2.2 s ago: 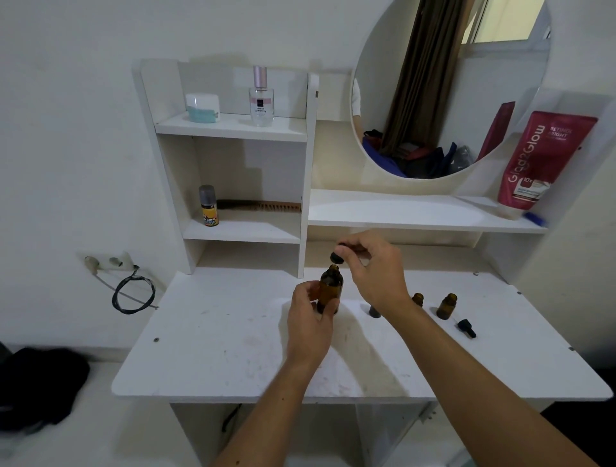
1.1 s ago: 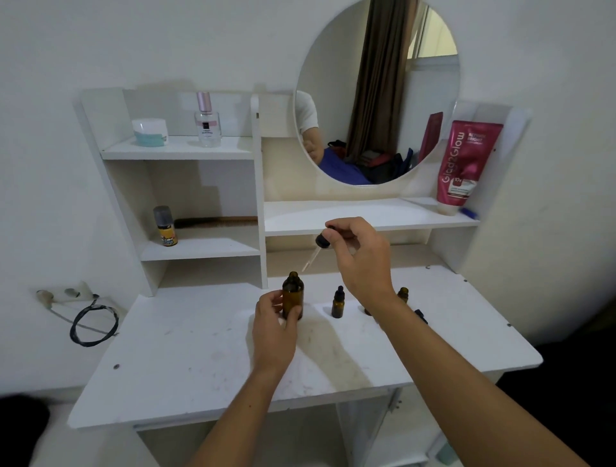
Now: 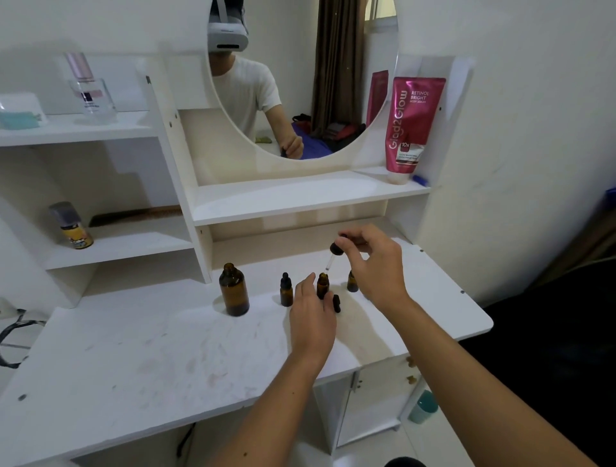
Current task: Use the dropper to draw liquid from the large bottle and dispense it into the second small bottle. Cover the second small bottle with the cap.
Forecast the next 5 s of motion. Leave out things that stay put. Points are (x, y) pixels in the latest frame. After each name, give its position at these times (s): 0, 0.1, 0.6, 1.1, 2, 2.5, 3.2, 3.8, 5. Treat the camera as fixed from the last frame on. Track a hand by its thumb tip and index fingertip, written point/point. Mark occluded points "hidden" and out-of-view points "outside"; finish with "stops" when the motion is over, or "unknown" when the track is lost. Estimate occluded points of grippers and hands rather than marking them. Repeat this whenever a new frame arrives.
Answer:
large glass dropper with black cap: (336, 249) (332, 254) (326, 265) (327, 257) (234, 227) (226, 254) (228, 264) stops
small black dropper cap: (337, 303) (337, 303) (337, 303) (337, 303) (337, 303) (337, 303) (337, 303) (335, 301) (345, 264)
left hand: (328, 289)/(313, 273) (326, 286)/(319, 275) (324, 285)/(322, 278) (324, 287)/(316, 276) (250, 309)/(226, 298) (241, 297)/(220, 287) (243, 299)/(216, 288) (304, 315)/(293, 299) (326, 289)/(321, 276)
right hand: (343, 240)/(342, 236) (338, 244)/(337, 244) (330, 255)/(327, 258) (331, 247)/(331, 243) (238, 214)/(239, 206) (224, 244)/(226, 237) (239, 261)/(245, 249) (329, 306)/(342, 295) (355, 266)/(351, 257)

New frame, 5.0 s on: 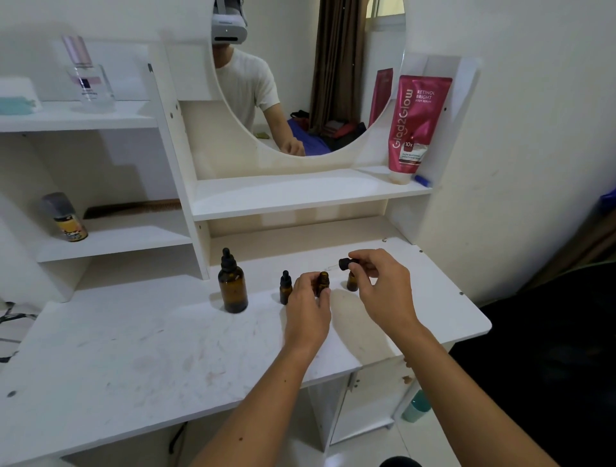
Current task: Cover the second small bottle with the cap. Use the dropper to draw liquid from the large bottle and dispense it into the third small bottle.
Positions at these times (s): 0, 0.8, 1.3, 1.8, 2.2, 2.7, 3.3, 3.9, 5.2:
small black dropper cap: (346, 263) (325, 272) stops
left hand: (326, 288)/(321, 275) (325, 286)/(323, 277) (325, 287)/(323, 276) (324, 287)/(323, 277) (325, 287)/(323, 277) (324, 287)/(323, 277) (324, 288)/(323, 279) (324, 304)/(310, 283) (245, 294)/(225, 281)
right hand: (357, 265)/(353, 256) (325, 270)/(323, 259) (330, 274)/(325, 264) (325, 271)/(327, 263) (332, 272)/(325, 262) (330, 271)/(327, 258) (328, 275)/(326, 270) (327, 268)/(331, 248) (229, 254)/(231, 253)

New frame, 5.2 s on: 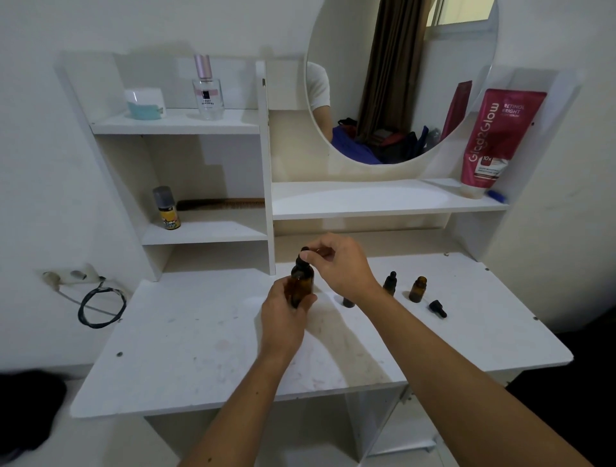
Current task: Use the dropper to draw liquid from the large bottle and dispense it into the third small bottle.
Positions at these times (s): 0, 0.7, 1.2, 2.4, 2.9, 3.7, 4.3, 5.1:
large glass dropper with black cap: (303, 260) (361, 224) (456, 250) (442, 255) (444, 243) (321, 229) (303, 255) (313, 236)
left hand: (313, 293)/(294, 278) (318, 304)/(283, 283) (433, 326)/(410, 296) (419, 291)/(416, 278) (410, 319)/(398, 297) (308, 297)/(284, 278) (312, 296)/(294, 279) (312, 294)/(291, 277)
right hand: (305, 253)/(306, 253) (374, 218)/(373, 209) (471, 246)/(469, 239) (453, 250)/(452, 246) (457, 241)/(457, 232) (330, 227)/(330, 216) (304, 247)/(307, 248) (319, 231)/(321, 224)

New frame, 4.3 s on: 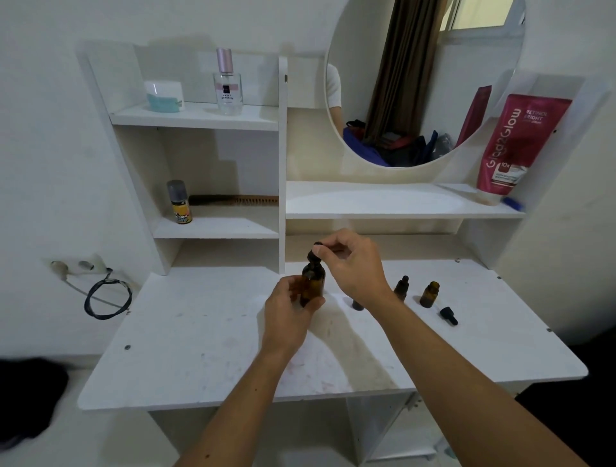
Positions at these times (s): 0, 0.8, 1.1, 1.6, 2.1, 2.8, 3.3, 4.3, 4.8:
large glass dropper with black cap: (315, 255) (327, 236) (361, 223) (442, 255) (479, 262) (464, 264) (458, 265) (432, 250) (352, 233)
left hand: (322, 297)/(305, 279) (322, 295)/(301, 276) (322, 297)/(302, 278) (324, 302)/(296, 288) (445, 329)/(420, 297) (434, 296)/(430, 287) (432, 298)/(430, 288) (399, 326)/(381, 303) (324, 308)/(298, 290)
right hand: (318, 247)/(320, 248) (334, 232)/(336, 224) (373, 217)/(372, 210) (454, 251)/(454, 244) (490, 259)/(489, 254) (470, 262)/(472, 260) (466, 261)/(467, 260) (442, 248)/(443, 239) (363, 230)/(364, 222)

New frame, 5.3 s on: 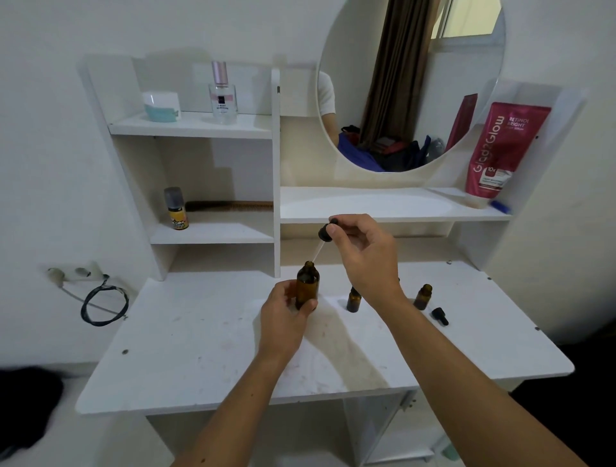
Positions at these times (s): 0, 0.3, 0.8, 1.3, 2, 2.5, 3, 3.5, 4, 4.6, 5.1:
large glass dropper with black cap: (325, 234) (311, 254) (309, 262) (326, 227) (435, 256) (470, 261) (448, 266) (439, 275) (439, 270) (393, 239) (324, 228)
left hand: (316, 298)/(297, 282) (315, 298)/(298, 282) (315, 298)/(297, 282) (315, 298)/(296, 283) (412, 331)/(390, 309) (432, 313)/(413, 289) (426, 299)/(422, 290) (426, 298)/(420, 289) (427, 299)/(419, 286) (389, 321)/(376, 305) (321, 300)/(296, 284)
right hand: (335, 230)/(335, 222) (314, 250)/(314, 244) (312, 255)/(312, 255) (337, 221)/(335, 214) (447, 252)/(446, 244) (483, 257)/(481, 251) (458, 263)/(457, 259) (446, 269)/(444, 271) (447, 266)/(446, 262) (401, 233)/(404, 226) (332, 222)/(333, 213)

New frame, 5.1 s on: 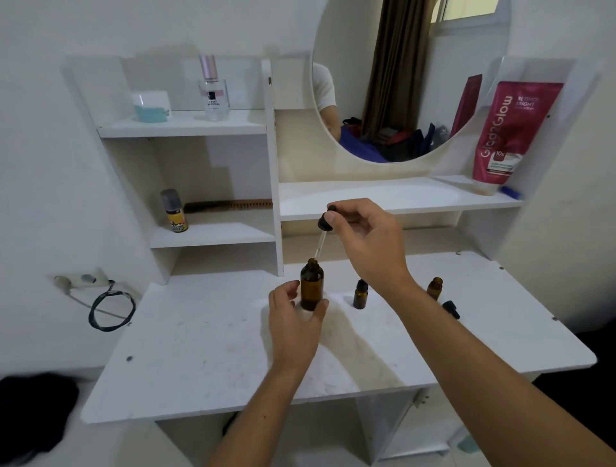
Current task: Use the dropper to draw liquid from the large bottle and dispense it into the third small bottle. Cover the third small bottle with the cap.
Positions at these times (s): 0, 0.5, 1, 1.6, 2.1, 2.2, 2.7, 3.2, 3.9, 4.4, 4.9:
large glass dropper with black cap: (325, 223) (315, 245) (312, 261) stops
small black dropper cap: (450, 309) (450, 309) (450, 309) (450, 309) (450, 309) (450, 308) (468, 301) (464, 277) (439, 282) stops
left hand: (326, 298)/(300, 282) (323, 292)/(300, 278) (325, 291)/(301, 276) (356, 304)/(323, 290) (429, 311)/(416, 287) (435, 308)/(421, 283) (439, 298)/(425, 276) (440, 297)/(435, 284) stops
right hand: (332, 217)/(334, 208) (318, 240)/(319, 234) (318, 254)/(317, 245) (401, 274)/(404, 261) (454, 308)/(460, 297) (449, 312)/(457, 301) (472, 306)/(475, 296) (479, 281)/(471, 268) (442, 281)/(442, 273) stops

